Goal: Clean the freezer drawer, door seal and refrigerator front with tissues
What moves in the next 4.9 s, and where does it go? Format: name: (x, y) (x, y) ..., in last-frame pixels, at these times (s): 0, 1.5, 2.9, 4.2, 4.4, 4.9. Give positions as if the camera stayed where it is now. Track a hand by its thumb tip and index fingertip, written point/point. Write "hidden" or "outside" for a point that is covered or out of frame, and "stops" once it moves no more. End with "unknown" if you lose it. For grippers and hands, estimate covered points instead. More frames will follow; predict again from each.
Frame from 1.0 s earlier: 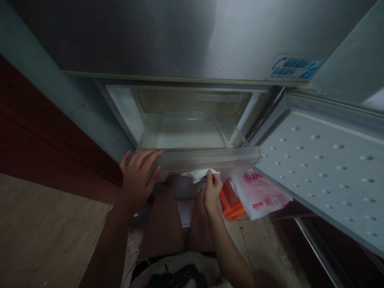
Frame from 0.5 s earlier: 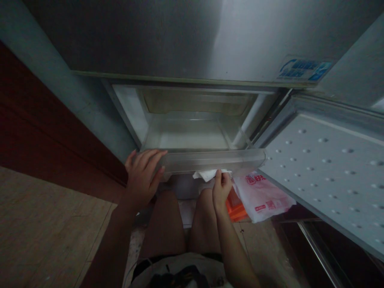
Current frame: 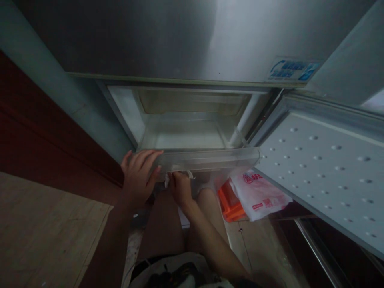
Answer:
white tissue: (179, 174) (186, 169) (200, 173) (195, 169) (193, 168) (188, 165)
right hand: (170, 174)/(170, 183) (191, 167)/(187, 174) (212, 170)/(208, 175) (197, 173)/(199, 172) (194, 173)/(196, 172) (184, 173)/(186, 174)

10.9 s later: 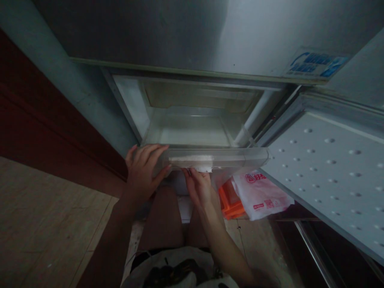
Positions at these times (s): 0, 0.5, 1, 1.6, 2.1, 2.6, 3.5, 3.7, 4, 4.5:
white tissue: (194, 163) (194, 164) (193, 164) (192, 163) (191, 162) (212, 194) (231, 171) (227, 164) (223, 152) (221, 148)
clear plastic freezer drawer: (196, 140) (196, 141) (196, 141) (196, 141) (195, 140) (201, 141) (197, 143) (196, 138) (195, 131) (195, 126)
left hand: (169, 164)/(168, 147) (169, 164)/(167, 148) (169, 164)/(167, 148) (169, 164)/(167, 148) (169, 164)/(167, 147) (164, 163)/(165, 143) (165, 164)/(129, 156) (167, 156)/(131, 147) (167, 144)/(138, 134) (167, 137)/(141, 126)
right hand: (191, 168)/(194, 168) (192, 169)/(194, 168) (192, 169)/(193, 169) (189, 169)/(193, 166) (189, 169)/(192, 168) (216, 199)/(213, 198) (241, 177)/(236, 170) (238, 168)/(234, 163) (233, 157)/(229, 154) (231, 151)/(225, 153)

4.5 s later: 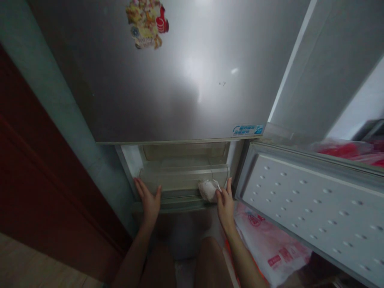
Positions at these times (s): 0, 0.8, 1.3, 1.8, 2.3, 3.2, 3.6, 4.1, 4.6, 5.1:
white tissue: (209, 190) (207, 189) (204, 181) (207, 180) (214, 208) (255, 248) (265, 254) (228, 168) (252, 155) (364, 192)
clear plastic freezer drawer: (184, 173) (185, 172) (183, 164) stops
left hand: (160, 185)/(137, 178) (164, 188)/(148, 177) (165, 179)/(151, 168) (167, 175)/(151, 166) (166, 176)/(151, 166) (253, 232)/(251, 239) (276, 255)/(271, 260) (228, 166)/(221, 163) (264, 164)/(259, 147) outside
right hand: (218, 192)/(214, 194) (214, 187)/(212, 191) (210, 179)/(208, 181) (211, 177)/(209, 179) (221, 206)/(214, 205) (259, 231)/(254, 232) (271, 248)/(266, 249) unknown

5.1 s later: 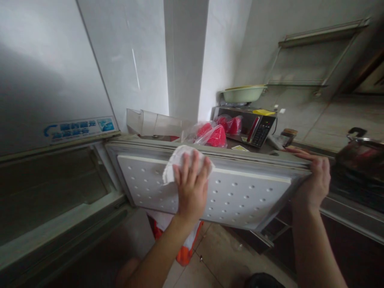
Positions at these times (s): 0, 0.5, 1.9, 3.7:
white tissue: (185, 162) (276, 188) (299, 193) (103, 159)
left hand: (205, 178)/(210, 160) (280, 214)/(300, 199) (304, 223)/(319, 204) (121, 169)/(114, 151)
right hand: (315, 162)/(301, 160) (353, 180)/(324, 175) unknown

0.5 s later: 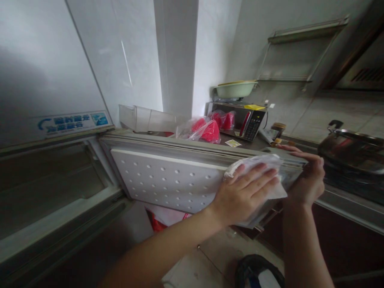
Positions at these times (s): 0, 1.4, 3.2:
white tissue: (258, 172) (277, 175) (98, 152)
left hand: (261, 193)/(277, 179) (279, 199)/(293, 184) (117, 161)/(109, 144)

